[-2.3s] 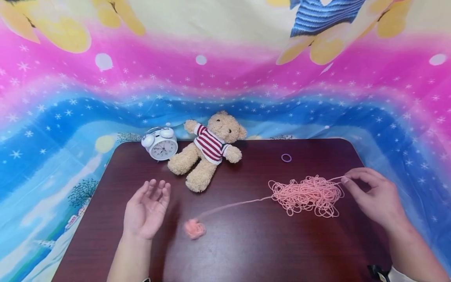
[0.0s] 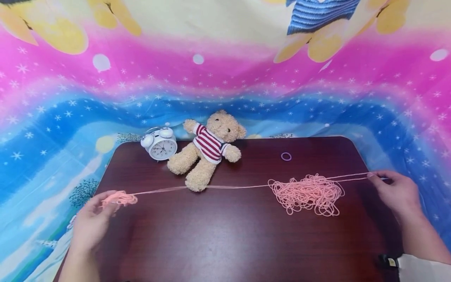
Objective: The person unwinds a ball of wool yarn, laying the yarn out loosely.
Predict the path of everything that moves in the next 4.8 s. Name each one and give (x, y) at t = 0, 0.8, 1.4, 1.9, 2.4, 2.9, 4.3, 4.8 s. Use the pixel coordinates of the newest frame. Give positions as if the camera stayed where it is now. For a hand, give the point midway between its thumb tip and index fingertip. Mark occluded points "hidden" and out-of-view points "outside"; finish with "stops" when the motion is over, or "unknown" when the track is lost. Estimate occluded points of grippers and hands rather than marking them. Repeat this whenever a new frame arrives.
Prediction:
pink wool yarn: (305, 193) (305, 194) (301, 195) (286, 196) (312, 195) (307, 194) (319, 193) (285, 195)
left hand: (115, 195) (129, 185) (155, 184) (175, 182) (195, 183) (208, 184) (172, 182) (159, 183)
right hand: (367, 174) (332, 182) (319, 178) (284, 181) (240, 193) (218, 201) (259, 191) (284, 187)

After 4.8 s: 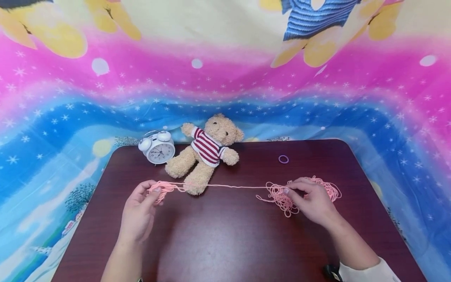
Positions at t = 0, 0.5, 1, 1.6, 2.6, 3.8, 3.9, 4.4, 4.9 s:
pink wool yarn: (283, 197) (294, 196) (301, 195) (302, 196) (302, 195) (301, 197) (301, 197) (294, 198) (321, 194)
left hand: (157, 186) (150, 188) (143, 187) (128, 190) (43, 200) (100, 184) (107, 183) (142, 180) (179, 185)
right hand: (281, 189) (304, 187) (326, 181) (354, 177) (376, 179) (324, 185) (321, 187) (301, 186) (267, 189)

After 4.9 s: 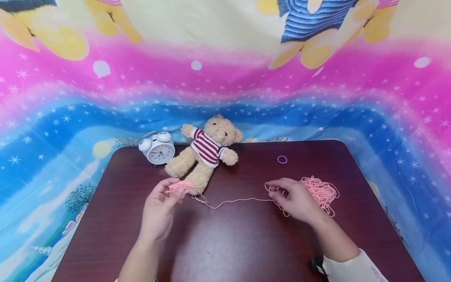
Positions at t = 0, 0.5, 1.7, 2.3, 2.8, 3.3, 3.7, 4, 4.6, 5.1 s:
pink wool yarn: (319, 193) (308, 194) (306, 195) (311, 194) (319, 192) (287, 197) (292, 196) (297, 195) stops
left hand: (179, 184) (198, 186) (201, 186) (189, 184) (180, 187) (168, 184) (159, 184) (151, 183) (133, 183) (117, 186)
right hand: (266, 188) (235, 192) (231, 191) (247, 190) (268, 185) (289, 182) (302, 182) (314, 181) (338, 179) (356, 179)

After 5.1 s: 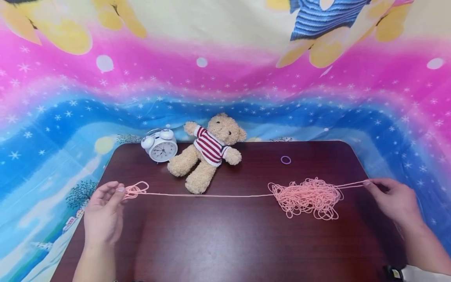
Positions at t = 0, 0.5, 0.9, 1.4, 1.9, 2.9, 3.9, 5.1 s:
pink wool yarn: (306, 197) (306, 197) (305, 198) (306, 197) (306, 197) (293, 199) (309, 198) (309, 197)
left hand: (119, 184) (99, 185) (84, 188) (86, 188) (103, 185) (154, 179) (185, 180) (192, 182)
right hand: (362, 182) (376, 183) (379, 184) (371, 182) (340, 181) (296, 181) (234, 196) (217, 199)

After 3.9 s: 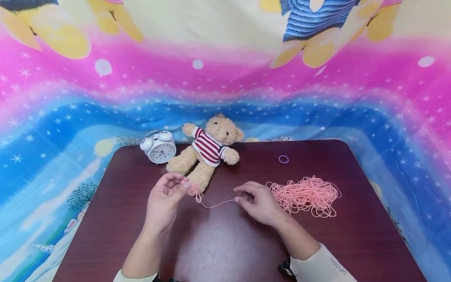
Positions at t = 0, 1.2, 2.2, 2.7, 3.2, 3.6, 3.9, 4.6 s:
pink wool yarn: (304, 195) (305, 194) (309, 194) (317, 193) (285, 197) (291, 196) (297, 195) (301, 194)
left hand: (183, 180) (190, 182) (178, 182) (171, 182) (162, 181) (157, 181) (153, 181) (142, 181)
right hand: (231, 195) (215, 198) (239, 188) (258, 182) (279, 179) (297, 179) (315, 177) (342, 176)

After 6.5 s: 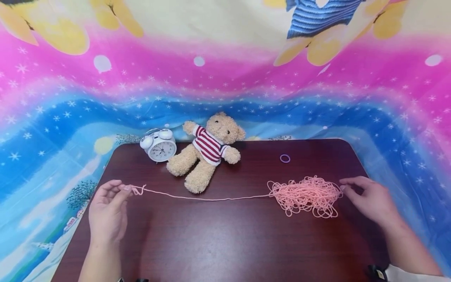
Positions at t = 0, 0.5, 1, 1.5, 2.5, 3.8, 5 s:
pink wool yarn: (305, 195) (294, 197) (318, 194) (307, 196) (306, 195) (291, 196) (308, 195)
left hand: (122, 184) (130, 182) (145, 180) (164, 184) (162, 184) (168, 185) (225, 180)
right hand: (337, 184) (302, 181) (259, 189) (226, 197) (230, 196) (298, 192) (361, 176)

